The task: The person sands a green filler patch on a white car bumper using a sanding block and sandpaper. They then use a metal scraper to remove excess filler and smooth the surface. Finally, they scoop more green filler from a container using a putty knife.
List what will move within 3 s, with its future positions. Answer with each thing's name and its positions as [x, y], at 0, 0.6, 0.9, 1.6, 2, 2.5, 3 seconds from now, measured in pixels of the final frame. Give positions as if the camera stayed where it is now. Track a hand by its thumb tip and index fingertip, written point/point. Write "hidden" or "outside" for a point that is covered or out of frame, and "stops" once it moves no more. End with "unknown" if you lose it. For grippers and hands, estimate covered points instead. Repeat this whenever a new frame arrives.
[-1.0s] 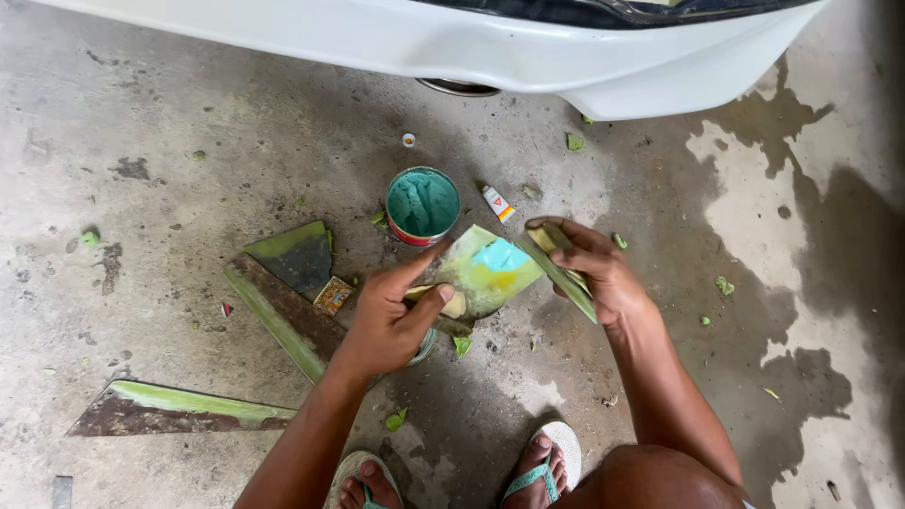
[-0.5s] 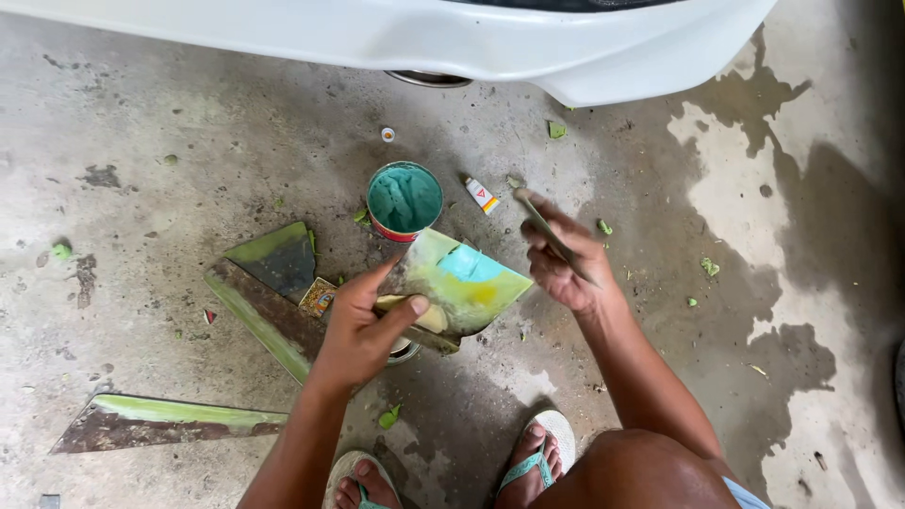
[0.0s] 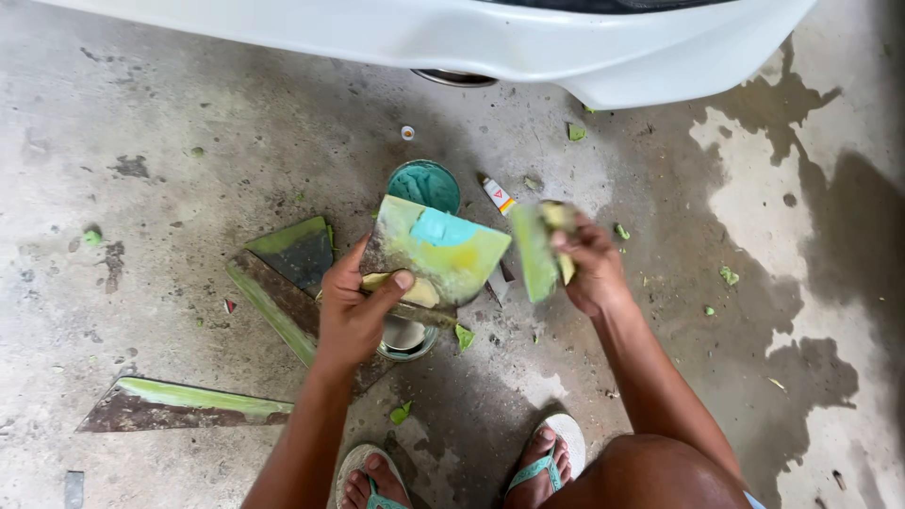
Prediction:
wide metal scraper with yellow stain: [431, 260] [462, 281] [475, 292] [478, 287] [456, 286] [314, 249] [313, 258]
putty scraper with yellowish handle: [542, 249] [504, 245] [516, 242] [557, 231] [517, 252] [463, 210] [404, 198]
left hand: [413, 273]/[395, 224] [457, 303]/[444, 256] [463, 309]/[460, 260] [463, 300]/[455, 263] [451, 289]/[434, 243] [311, 270]/[271, 236] [312, 270]/[265, 256]
right hand: [551, 236]/[550, 210] [504, 241]/[512, 220] [529, 239]/[541, 217] [581, 228]/[585, 212] [539, 268]/[527, 273] [481, 211]/[456, 203] [409, 193]/[397, 197]

